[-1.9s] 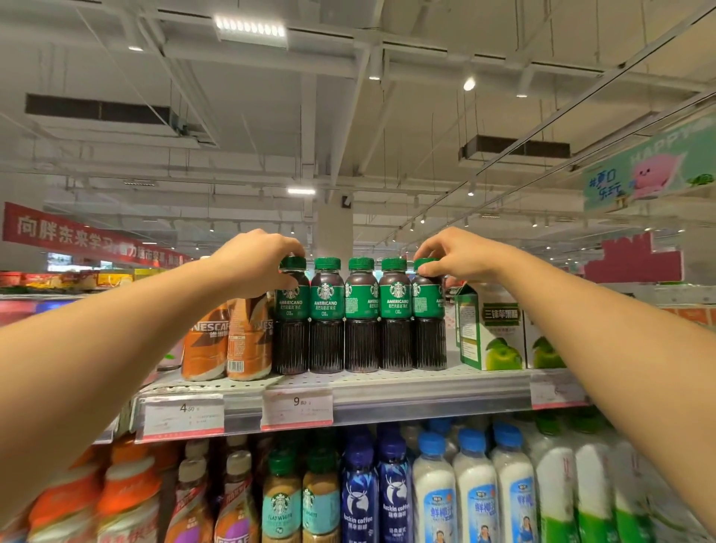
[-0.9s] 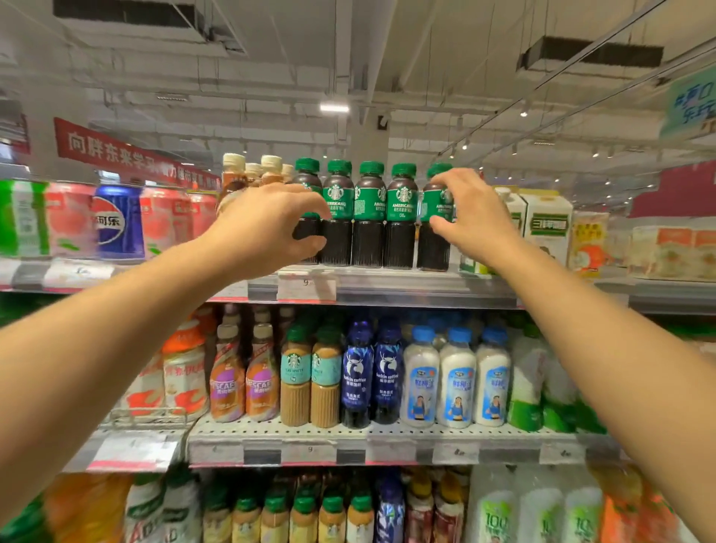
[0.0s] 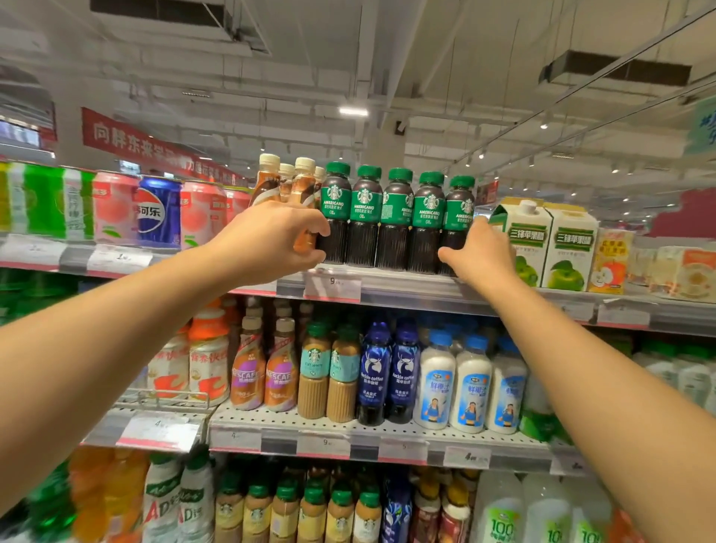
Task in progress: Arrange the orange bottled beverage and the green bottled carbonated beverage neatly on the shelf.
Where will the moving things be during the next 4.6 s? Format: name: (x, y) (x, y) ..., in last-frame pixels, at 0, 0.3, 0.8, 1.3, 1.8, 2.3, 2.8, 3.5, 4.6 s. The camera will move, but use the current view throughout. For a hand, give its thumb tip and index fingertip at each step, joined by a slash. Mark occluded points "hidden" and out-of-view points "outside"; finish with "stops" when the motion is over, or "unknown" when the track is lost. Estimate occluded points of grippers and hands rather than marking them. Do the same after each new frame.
orange juice bottle with yellow cap: (123, 493) (123, 493) (123, 493) (123, 493) (123, 493) (123, 493) (123, 493) (107, 507) outside
left hand: (324, 251)/(328, 230) (336, 282)/(339, 254) (247, 477)/(254, 437) outside outside outside (5, 489)/(25, 412) outside/(13, 420) outside
right hand: (438, 250)/(470, 234) (406, 283)/(416, 250) (329, 499)/(328, 446) outside outside outside (64, 495)/(116, 433) (87, 489)/(121, 460) outside

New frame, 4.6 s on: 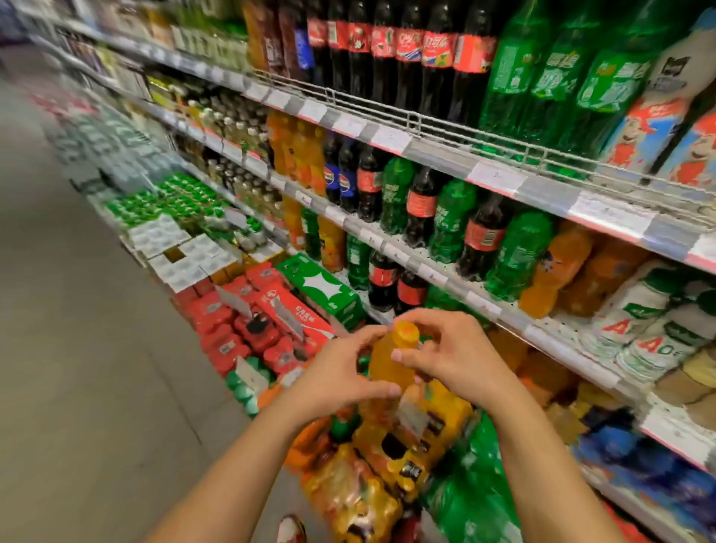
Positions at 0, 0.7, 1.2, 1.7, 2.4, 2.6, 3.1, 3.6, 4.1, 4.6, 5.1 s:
orange juice bottle with yellow cap: (389, 369) (180, 381) (143, 332) (196, 225) (229, 181) (218, 176) (224, 174) (241, 167) (267, 165) (285, 148) (295, 151)
orange juice bottle with yellow cap: (289, 146) (289, 146) (289, 146) (289, 146) (289, 146) (289, 146) (285, 147) (267, 171) (288, 233) (299, 228) (300, 222)
left hand: (406, 386)/(397, 325) (174, 395)/(173, 341) (133, 333)/(135, 291) (195, 219)/(195, 192) (225, 174)/(226, 153) (210, 164)/(218, 153) (217, 163)/(225, 149) (234, 163)/(237, 145) (266, 155)/(267, 140) (285, 145)/(280, 127) (292, 146)/(288, 134)
right hand: (394, 354)/(395, 338) (203, 364)/(227, 317) (213, 353)/(239, 322) (254, 241)/(265, 231) (267, 148)/(277, 124) (274, 134)/(285, 129) (281, 139)/(287, 129) (260, 164)/(267, 155) (282, 221)/(289, 214) (293, 218)/(299, 209) (294, 212)/(301, 203)

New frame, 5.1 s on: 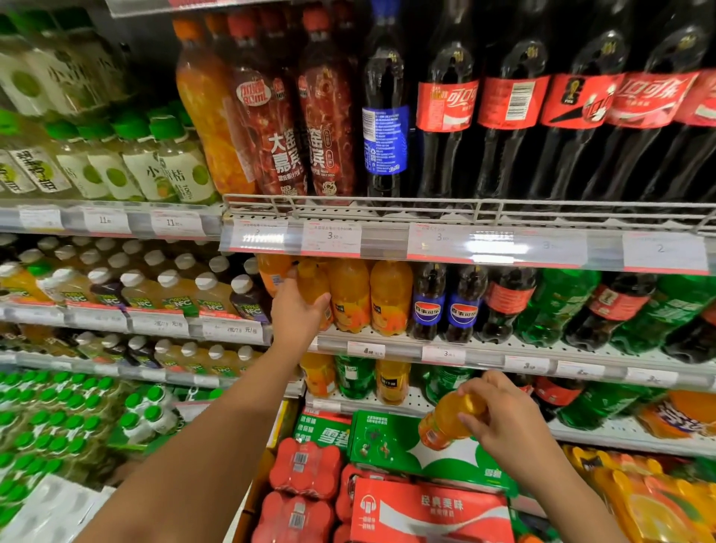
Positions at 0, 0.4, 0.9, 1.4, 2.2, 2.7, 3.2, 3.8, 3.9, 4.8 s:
orange juice bottle with yellow cap: (451, 419) (440, 422) (432, 423) (392, 408) (273, 296) (281, 291) (289, 291) stops
bright orange soda bottle with narrow waist: (274, 270) (274, 270) (284, 296) (243, 304) (163, 439) (163, 449) (167, 449) (224, 445) (248, 446) outside
left hand: (328, 293)/(302, 274) (320, 287)/(292, 280) (286, 268)/(257, 251) (247, 300)/(223, 287) (151, 442)/(141, 411) (149, 454)/(143, 422) (154, 455)/(149, 425) (219, 444)/(207, 411) (254, 444)/(232, 406) outside
right hand: (457, 419)/(456, 395) (446, 424)/(444, 398) (435, 425)/(432, 401) (390, 403)/(384, 380) (255, 283)/(257, 264) (245, 267)/(272, 256) (256, 258)/(284, 249) (281, 403)/(284, 387) (285, 451)/(292, 420) outside

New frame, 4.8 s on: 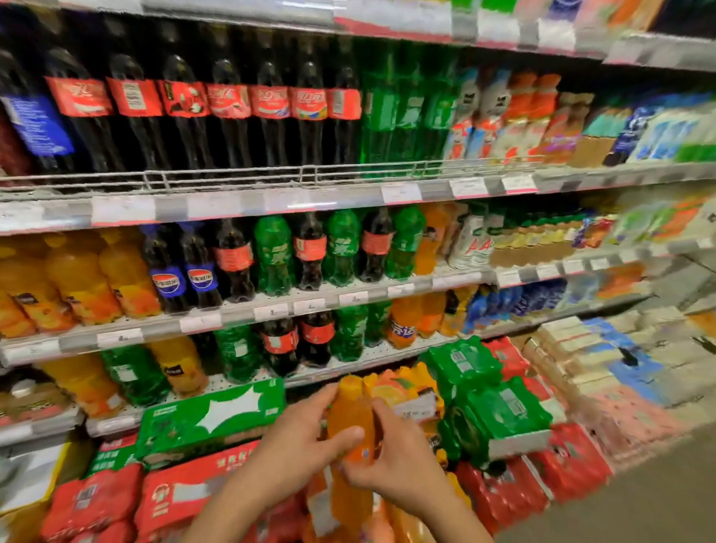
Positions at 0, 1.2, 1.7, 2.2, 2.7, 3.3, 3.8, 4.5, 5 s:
bright orange soda bottle with narrow waist: (351, 450) (507, 340) (503, 271) (476, 234) (450, 237) stops
left hand: (369, 433)/(361, 393) (447, 336)/(439, 314) (461, 243)/(452, 213) (443, 232)/(434, 198) (442, 235)/(435, 199) (441, 237)/(434, 202) (442, 237)/(434, 201) (449, 231)/(437, 196) (457, 195)/(446, 186)
right hand: (341, 463)/(352, 426) (500, 345)/(513, 328) (505, 275)/(510, 258) (474, 240)/(485, 222) (449, 239)/(460, 225) (450, 230)/(460, 220) (454, 233)/(468, 208) (499, 287)/(488, 278) (511, 211)/(498, 202)

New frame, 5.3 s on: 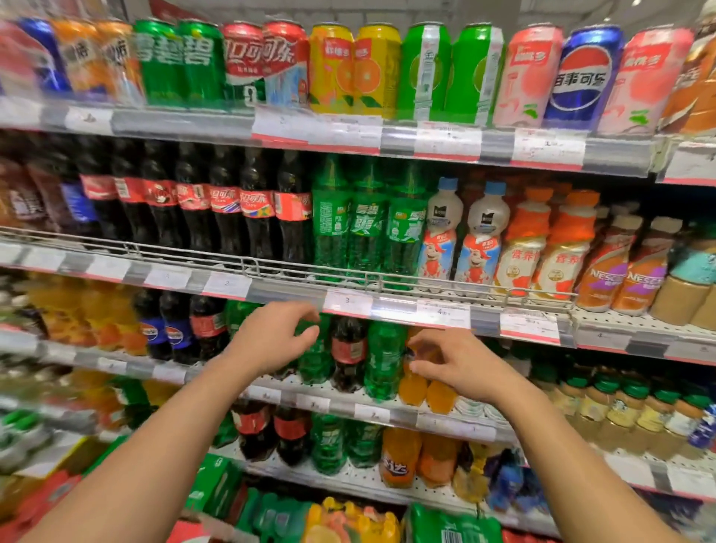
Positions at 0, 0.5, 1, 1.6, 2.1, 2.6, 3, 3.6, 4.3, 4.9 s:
cola bottle with red label and yellow cap: (349, 353) (349, 353) (349, 353) (345, 358) (347, 371) (338, 401) (294, 435) (252, 398) (212, 334) (219, 333)
green soda bottle with yellow cap: (241, 317) (241, 317) (241, 317) (242, 335) (242, 338) (229, 341) (192, 371) (132, 405) (102, 432) (112, 435)
left hand: (315, 329)/(316, 322) (227, 334)/(232, 329) (239, 339)/(244, 328) (240, 315)/(228, 309) (249, 303)/(234, 304) (235, 332)/(234, 321) (177, 354)/(185, 346) (113, 394)/(122, 379) (83, 424)/(101, 408) (98, 425)/(114, 408)
right hand: (408, 364)/(408, 342) (339, 337)/(355, 345) (341, 334)/(354, 351) (337, 331)/(352, 347) (344, 370)/(359, 352) (347, 374)/(353, 369) (293, 393)/(305, 395) (279, 359)/(281, 358) (226, 315)/(230, 319) (226, 300)/(233, 315)

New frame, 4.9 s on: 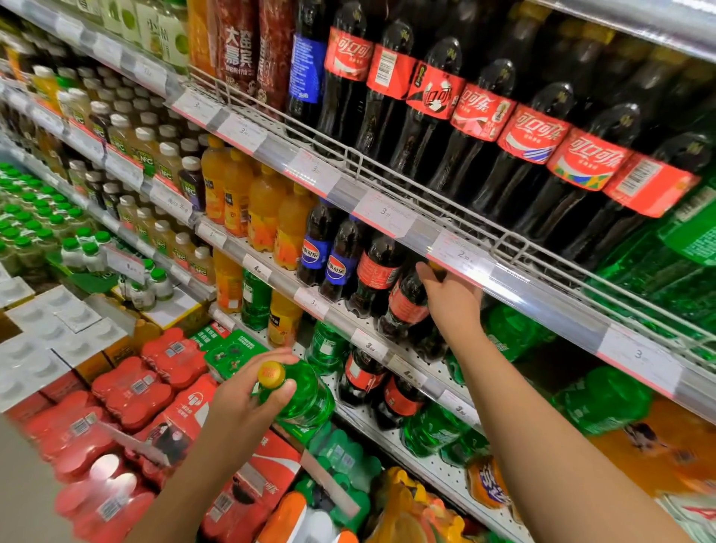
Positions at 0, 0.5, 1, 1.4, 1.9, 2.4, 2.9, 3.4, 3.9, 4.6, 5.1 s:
cola bottle with red label and yellow cap: (408, 302) (409, 299) (408, 293) (406, 292) (429, 298) stops
green soda bottle with yellow cap: (294, 394) (303, 401) (305, 408) (302, 414) (323, 413) (344, 430) (360, 437) (481, 441) (580, 424) (542, 377) (544, 380)
left hand: (292, 386)/(301, 363) (299, 394)/(307, 366) (305, 400)/(312, 379) (308, 407)/(314, 383) (327, 406)/(331, 386) (345, 420)/(349, 399) (362, 424)/(365, 402) (509, 427)/(498, 406) (569, 382)/(589, 346) (527, 360)/(552, 331) (529, 364)/(555, 334)
right hand: (426, 264)/(426, 285) (433, 264)/(434, 275) (389, 297)/(419, 309) (407, 287)/(424, 298) (443, 327)/(477, 304) (456, 286)/(472, 323) (455, 302)/(472, 317) (439, 465)/(481, 410) (541, 420)/(599, 413) (519, 371)/(558, 396) (529, 378)/(551, 403)

